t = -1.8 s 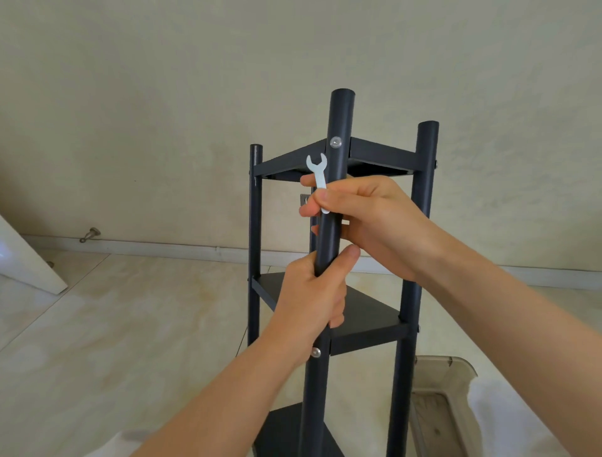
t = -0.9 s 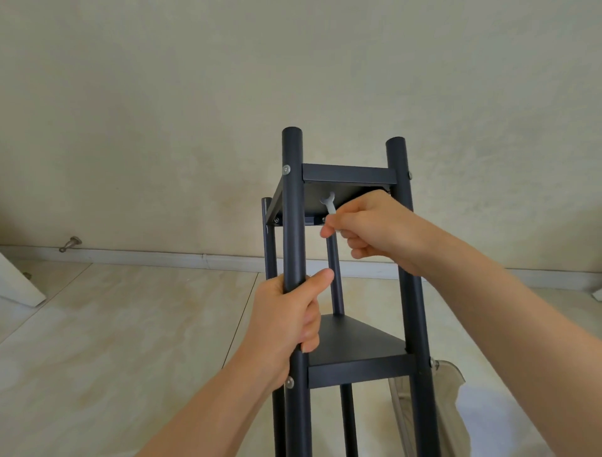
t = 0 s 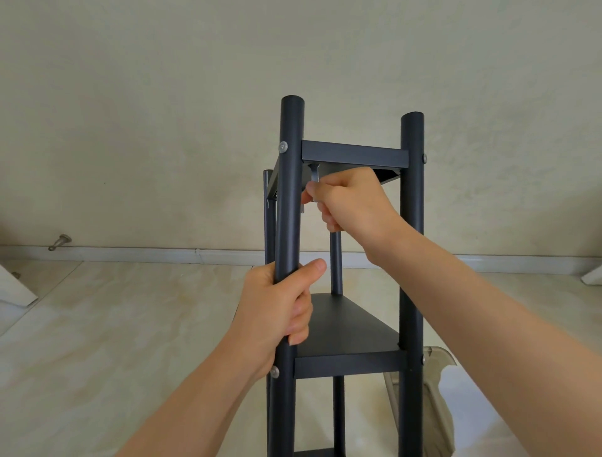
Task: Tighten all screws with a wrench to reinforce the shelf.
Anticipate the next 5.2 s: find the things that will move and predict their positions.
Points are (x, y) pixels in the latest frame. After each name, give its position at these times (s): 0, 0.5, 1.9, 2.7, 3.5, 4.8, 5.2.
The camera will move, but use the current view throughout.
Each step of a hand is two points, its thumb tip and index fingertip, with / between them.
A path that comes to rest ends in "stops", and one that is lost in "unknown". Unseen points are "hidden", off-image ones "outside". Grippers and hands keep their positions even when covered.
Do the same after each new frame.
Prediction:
black three-tier metal shelf: (339, 325) (339, 325) (339, 325) (339, 328) (333, 326) (327, 329) (316, 327)
small silver wrench: (315, 179) (311, 176) (315, 176) (307, 174) (310, 176) (304, 192) (338, 192)
left hand: (322, 265)/(292, 298) (321, 264)/(294, 295) (323, 266)/(297, 294) (324, 272)/(297, 305) (317, 270)/(288, 301) (310, 271)/(283, 301) (297, 266)/(272, 294)
right hand: (308, 185)/(300, 204) (304, 180)/(305, 206) (312, 187)/(313, 209) (304, 183)/(306, 214) (307, 178)/(305, 207) (310, 199)/(319, 223) (340, 199)/(348, 224)

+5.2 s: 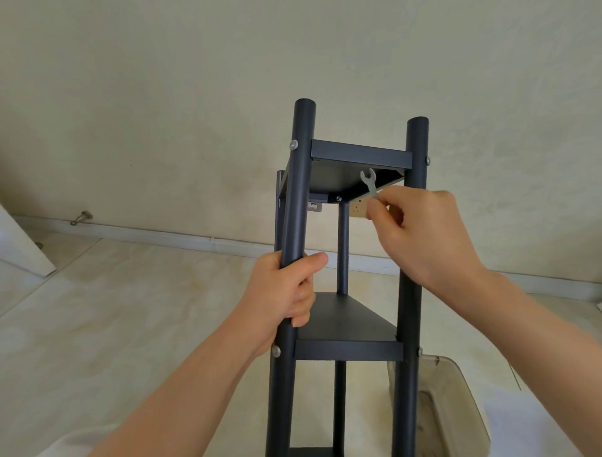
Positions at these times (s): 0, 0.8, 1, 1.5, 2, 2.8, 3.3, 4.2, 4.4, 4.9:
black three-tier metal shelf: (340, 318) (334, 319) (330, 309) (321, 297) (323, 298) (311, 304) (327, 313) (346, 332) (348, 334) (352, 331)
small silver wrench: (373, 190) (399, 178) (395, 165) (377, 158) (352, 162) (335, 160) (347, 185) (326, 194) (325, 196) (335, 189)
left hand: (325, 259)/(301, 282) (314, 256)/(296, 279) (302, 248)/(286, 273) (275, 229)/(269, 255) (319, 229)/(324, 213) (328, 235)/(331, 272) (302, 226)/(317, 273) (311, 229)/(318, 283) (309, 232)/(319, 285) (305, 231)/(320, 286)
right hand: (375, 197)/(380, 222) (389, 186)/(375, 197) (384, 177)/(370, 189) (368, 173)/(352, 182) (344, 174)/(327, 182) (327, 172)/(309, 185) (339, 198)/(330, 213) (316, 205)/(317, 221) (315, 206)/(316, 229) (328, 195)/(323, 216)

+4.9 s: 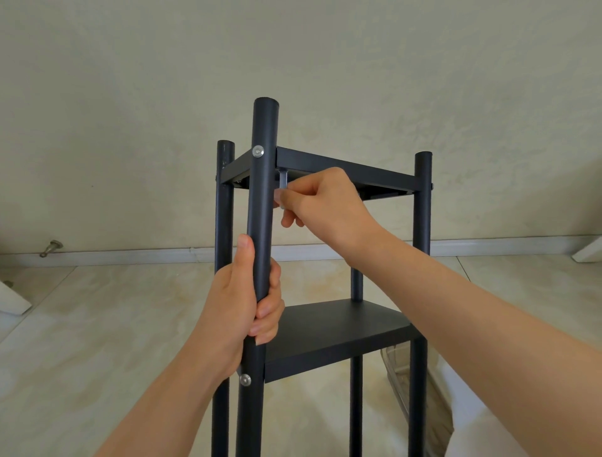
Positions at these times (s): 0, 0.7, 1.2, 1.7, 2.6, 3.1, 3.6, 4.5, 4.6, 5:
black three-tier metal shelf: (315, 330) (322, 338) (322, 336) (327, 336) (327, 337) (328, 337) (329, 338) (322, 337) stops
small silver wrench: (283, 185) (277, 183) (284, 189) (288, 184) (283, 188) (296, 185) (290, 184) (299, 208) (311, 213) (381, 213)
left hand: (251, 235)/(280, 288) (249, 241)/(277, 299) (247, 240)/(278, 299) (252, 241)/(280, 301) (256, 241)/(283, 300) (258, 242)/(283, 298) (262, 240)/(287, 298) (258, 239)/(283, 295) (258, 239)/(282, 293) (262, 237)/(282, 288)
right hand: (278, 192)/(274, 215) (276, 186)/(276, 218) (286, 197)/(289, 222) (288, 191)/(281, 214) (284, 200)/(285, 227) (294, 193)/(294, 221) (286, 190)/(278, 215) (300, 219)/(298, 241) (314, 222)/(313, 243) (387, 219)/(376, 235)

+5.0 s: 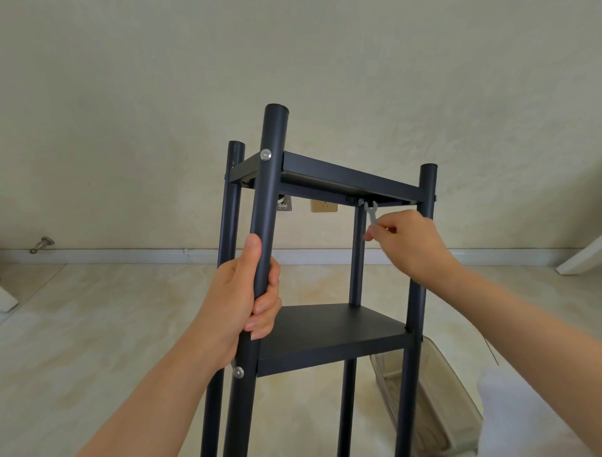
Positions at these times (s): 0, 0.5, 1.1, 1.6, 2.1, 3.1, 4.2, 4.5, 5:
black three-tier metal shelf: (314, 332) (315, 331) (309, 301) (295, 281) (268, 293) (255, 299) (276, 302) (291, 309) (298, 308)
small silver wrench: (373, 219) (403, 237) (396, 211) (368, 190) (336, 192) (288, 186) (262, 180) (265, 177) (292, 183)
left hand: (259, 236)/(277, 286) (256, 233)/(274, 284) (241, 232)/(233, 272) (196, 228)/(202, 262) (172, 232)/(177, 257) (202, 273)/(158, 250) (280, 223)/(283, 260) (270, 219)/(279, 266) (243, 211)/(270, 267)
right hand: (379, 225)/(368, 240) (405, 241)/(394, 252) (393, 216)/(382, 223) (362, 197)/(351, 203) (325, 204)/(318, 208) (281, 201)/(262, 197) (254, 191)/(236, 199) (258, 191)/(247, 209) (298, 192)/(295, 221)

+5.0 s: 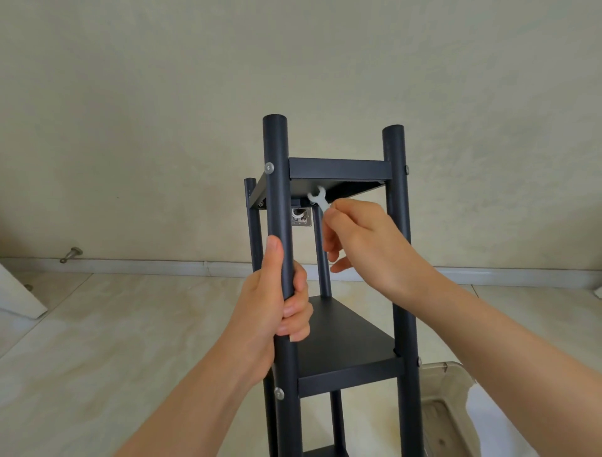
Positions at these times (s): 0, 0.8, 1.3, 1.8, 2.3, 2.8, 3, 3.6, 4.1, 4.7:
black three-tier metal shelf: (334, 337) (332, 342) (329, 345) (329, 343) (329, 346) (328, 348) (326, 347) (326, 348) (326, 350) (329, 353)
small silver wrench: (325, 206) (303, 204) (303, 200) (299, 200) (298, 198) (301, 201) (306, 202) (304, 200) (298, 196) (302, 207)
left hand: (280, 236)/(303, 292) (279, 240)/(299, 298) (280, 241)/(298, 298) (279, 240)/(295, 298) (280, 244)/(294, 304) stops
right hand: (331, 215)/(328, 244) (297, 214)/(293, 238) (300, 210)/(291, 226) (296, 205)/(295, 237) (293, 200)/(296, 235) (296, 205)/(296, 235) (305, 213)/(312, 228) (301, 208)/(302, 234) (293, 197)/(292, 228) (304, 218)/(304, 242)

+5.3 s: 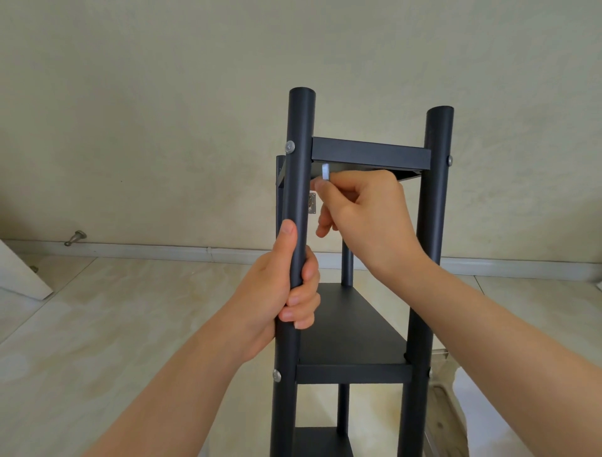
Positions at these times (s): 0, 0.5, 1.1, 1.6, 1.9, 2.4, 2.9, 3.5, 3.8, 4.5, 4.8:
black three-tier metal shelf: (344, 327) (346, 328) (337, 326) (345, 324) (351, 324) (346, 321) (345, 327) (333, 332) (325, 334) (324, 346) (323, 346)
small silver wrench: (325, 176) (319, 173) (318, 197) (332, 168) (323, 171) (325, 171) (322, 180) (314, 243) (335, 316) (331, 372) (321, 362)
left hand: (299, 223)/(312, 284) (303, 224)/(315, 286) (290, 222)/(301, 280) (321, 218)/(325, 268) (355, 279)/(344, 268) (346, 314)/(329, 288) (342, 382)/(339, 379) (318, 369)/(322, 386) (307, 367)/(310, 389) (304, 374)/(309, 394) (302, 374)/(307, 388)
right hand: (320, 180)/(319, 217) (312, 175)/(310, 210) (317, 201)/(322, 229) (330, 180)/(322, 213) (320, 182)/(307, 209) (320, 181)/(305, 201) (319, 191)/(301, 211) (316, 249)/(304, 276) (337, 323)/(326, 346) (334, 380)/(318, 390) (325, 373)/(310, 385)

